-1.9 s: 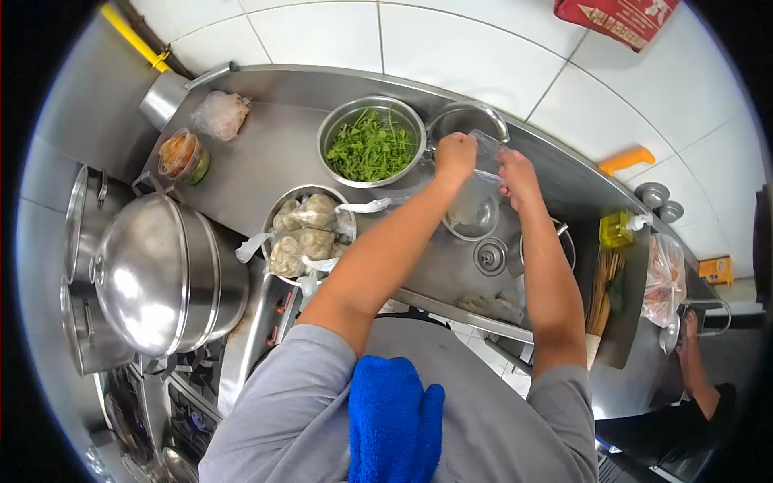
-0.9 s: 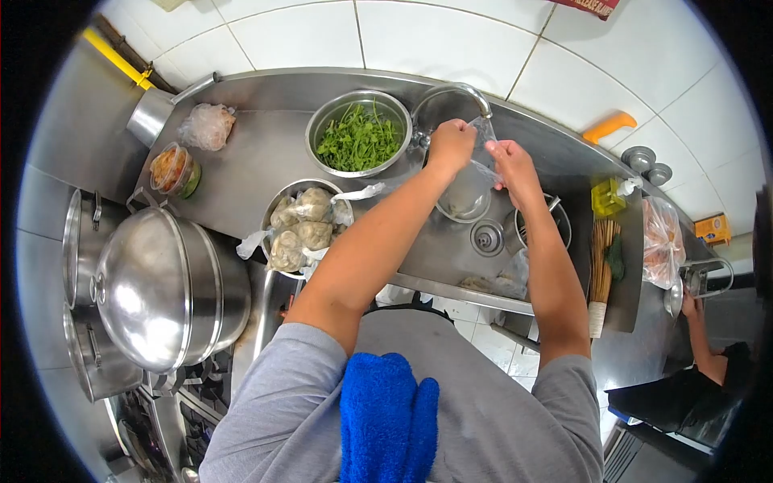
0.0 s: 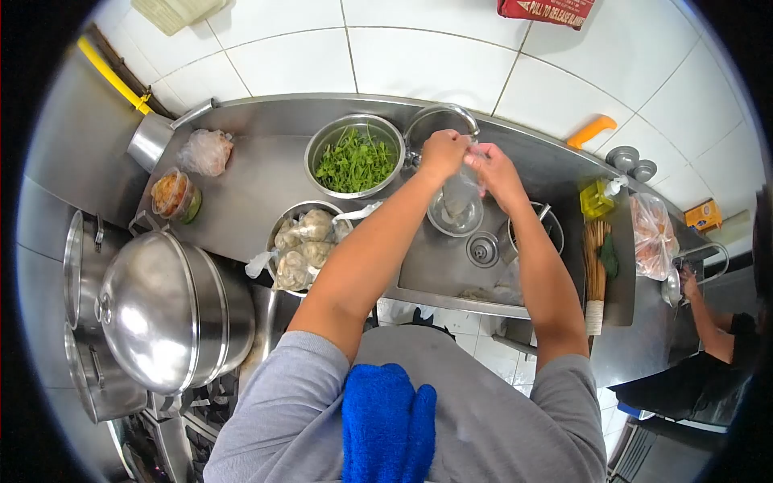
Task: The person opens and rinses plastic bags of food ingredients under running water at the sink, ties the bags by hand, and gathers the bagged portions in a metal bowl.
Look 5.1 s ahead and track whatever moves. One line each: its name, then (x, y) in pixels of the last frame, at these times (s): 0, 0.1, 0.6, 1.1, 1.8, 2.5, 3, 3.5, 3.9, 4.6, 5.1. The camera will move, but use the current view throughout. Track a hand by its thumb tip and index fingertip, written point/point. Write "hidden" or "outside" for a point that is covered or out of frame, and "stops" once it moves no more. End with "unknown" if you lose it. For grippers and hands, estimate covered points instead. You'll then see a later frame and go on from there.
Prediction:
clear plastic bag of pale food pieces: (458, 193) (458, 199) (461, 215) (440, 250) (467, 244) (506, 244) (497, 240) (490, 245) (490, 238) (486, 232) (475, 251)
left hand: (467, 139)/(462, 149) (481, 145)/(476, 159) (471, 256)/(456, 183) (470, 260)/(467, 244) (480, 215)/(477, 226) (509, 225)/(503, 221) (503, 218)/(498, 212) (503, 227)/(497, 219) (493, 211)/(485, 221) (474, 212)/(465, 225) (485, 222)/(489, 214)
right hand: (473, 154)/(472, 158) (465, 171)/(471, 167) (468, 184)/(472, 184) (439, 235)/(439, 231) (523, 227)/(534, 206) (516, 257)/(515, 244) (532, 261)/(493, 245) (505, 249)/(486, 247) (503, 266)/(529, 236) (492, 243)/(501, 223) (472, 234)/(455, 254)

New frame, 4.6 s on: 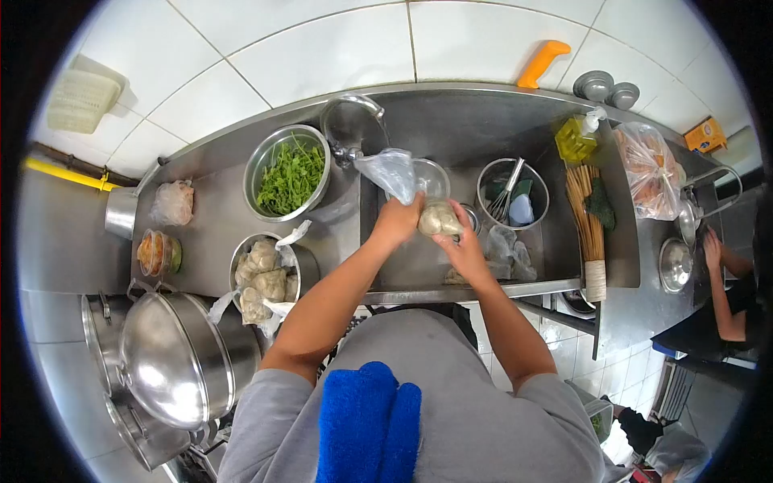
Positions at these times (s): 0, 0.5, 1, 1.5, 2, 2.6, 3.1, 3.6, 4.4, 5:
clear plastic bag of pale food pieces: (435, 216) (419, 240) (423, 246) (423, 250) (419, 220) (454, 274) (391, 236) (343, 245) (353, 244) (353, 233)
left hand: (418, 197)/(415, 212) (424, 209)/(427, 198) (434, 226)/(425, 217) (424, 248)/(421, 241) (410, 205)/(396, 202) (427, 266)/(416, 263) (373, 240)/(364, 236) (335, 235)/(334, 234) (334, 234)/(333, 230) (340, 232)/(347, 227)
right hand: (437, 230)/(448, 203) (424, 219)/(410, 246) (435, 227)/(411, 200) (447, 228)/(449, 237) (443, 225)/(447, 238) (424, 223)/(424, 226) (377, 222)/(385, 221) (339, 258)/(342, 250) (344, 230)/(348, 227) (348, 240)/(342, 229)

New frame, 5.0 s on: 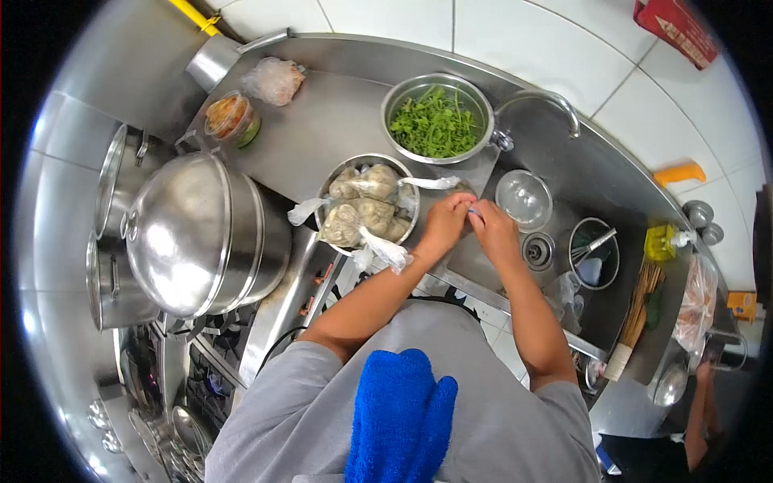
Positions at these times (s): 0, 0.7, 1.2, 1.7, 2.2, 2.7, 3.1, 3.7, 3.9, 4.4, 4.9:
clear plastic bag of pale food pieces: (469, 210) (463, 199) (465, 204) (491, 222) (390, 209) (383, 223) stops
clear plastic bag of pale food pieces: (563, 293) (563, 293) (563, 293) (563, 293) (563, 293) (572, 303) (573, 263) (538, 192) stops
left hand: (468, 205)/(474, 203) (475, 222)/(481, 208) (468, 223)/(469, 219) (489, 224)/(492, 218) (398, 207)/(400, 197) (541, 286)/(544, 279) (580, 232)/(575, 244) (531, 157)/(532, 166) (540, 142)/(538, 151) stops
right hand: (474, 216)/(475, 203) (482, 214)/(484, 221) (493, 211)/(491, 220) (521, 209)/(515, 216) (623, 262)/(617, 259) (572, 286)/(575, 287) (576, 248)/(572, 246) (557, 178)/(549, 181) (566, 153)/(559, 163) stops

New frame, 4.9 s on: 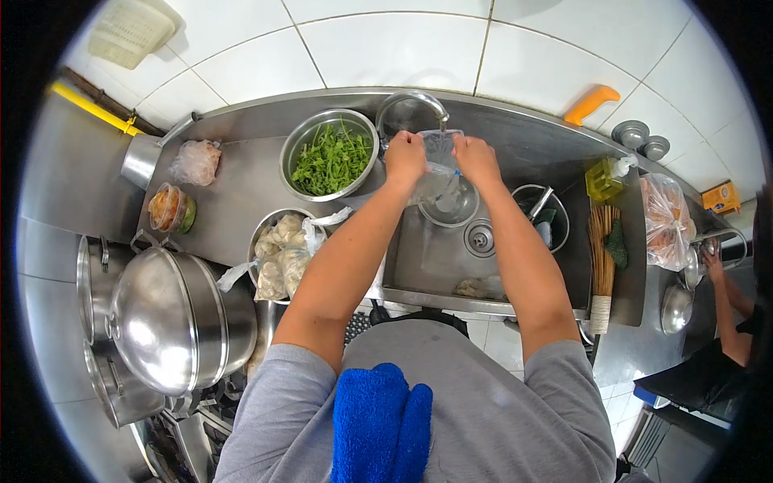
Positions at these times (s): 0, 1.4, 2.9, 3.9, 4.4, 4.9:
clear plastic bag of pale food pieces: (437, 181) (436, 194) (446, 211) (452, 228) (461, 236) (459, 222)
left hand: (420, 135)/(420, 145) (436, 139)/(439, 146) (437, 182)/(453, 189) (446, 195)/(451, 197) (460, 204)/(461, 186) (444, 206)/(443, 204)
right hand: (457, 135)/(457, 149) (449, 159)/(459, 163) (476, 213)/(493, 182) (476, 219)/(447, 220) (477, 224)/(466, 214) (465, 230)/(462, 215)

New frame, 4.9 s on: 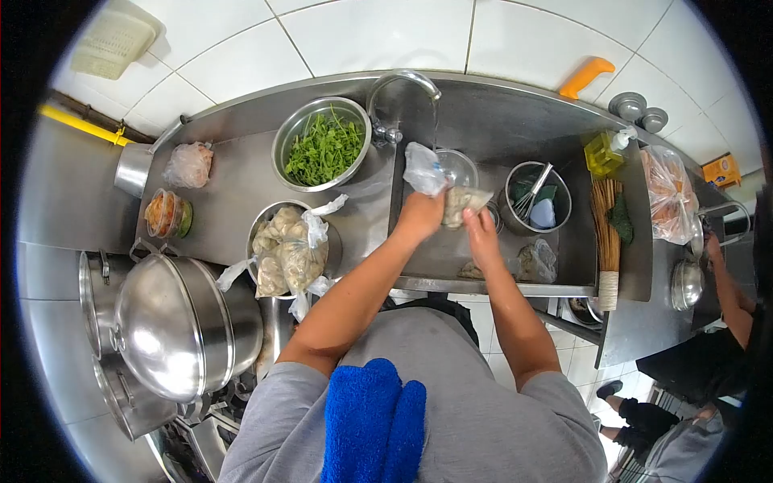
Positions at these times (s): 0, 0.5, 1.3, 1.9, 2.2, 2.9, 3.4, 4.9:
clear plastic bag of pale food pieces: (459, 203) (438, 221) (428, 244) (438, 227) (465, 194) (435, 270) (378, 245) (371, 230)
left hand: (443, 187)/(441, 185) (434, 202)/(433, 199) (439, 235)/(441, 224) (435, 207)/(436, 200) (449, 176)/(449, 168) (437, 256)/(430, 253) (368, 232)/(369, 230) (361, 217)/(370, 210)
right hand: (466, 210)/(462, 195) (470, 212)/(467, 194) (464, 213)/(459, 221) (463, 218)/(472, 234) (454, 217)/(444, 217) (436, 236)/(440, 233) (380, 220)/(385, 226) (370, 231)/(369, 217)

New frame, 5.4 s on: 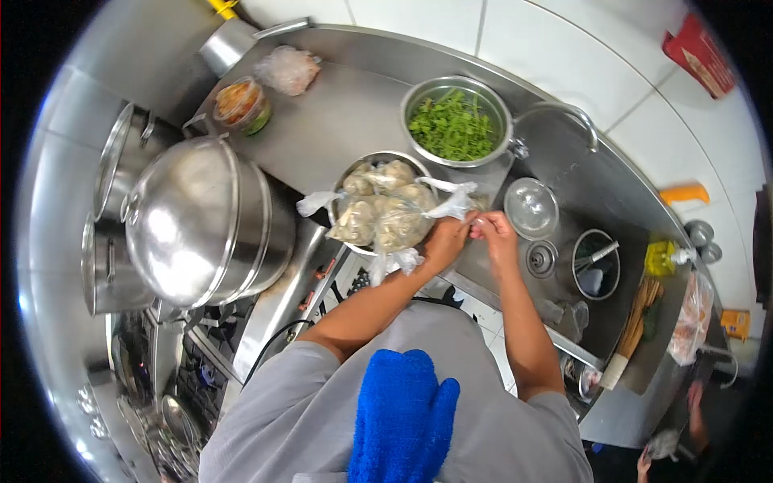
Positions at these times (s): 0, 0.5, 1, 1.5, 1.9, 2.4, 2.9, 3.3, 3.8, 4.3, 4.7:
clear plastic bag of pale food pieces: (476, 210) (475, 214) (481, 221) (384, 207) (362, 192) (354, 187) stops
clear plastic bag of pale food pieces: (546, 309) (546, 309) (546, 309) (546, 309) (541, 299) (589, 246) (570, 235) (561, 211) (570, 200) stops
left hand: (469, 226)/(475, 215) (474, 230)/(472, 228) (480, 235)/(483, 224) (364, 177)/(382, 182) (369, 189)/(366, 166) (581, 254)/(573, 222) (567, 214)/(568, 216) (547, 187)/(552, 188) (560, 162)/(556, 163) (555, 156)/(553, 160) (556, 150)/(552, 151)
right hand: (478, 221)/(476, 219) (484, 217)/(484, 220) (491, 225)/(490, 227) (591, 267)/(594, 252) (559, 292)/(556, 285) (591, 224)/(586, 227) (573, 218)/(584, 222) (566, 205)/(560, 208) (582, 171)/(577, 173) (581, 172)/(576, 177) (584, 168)/(577, 171)

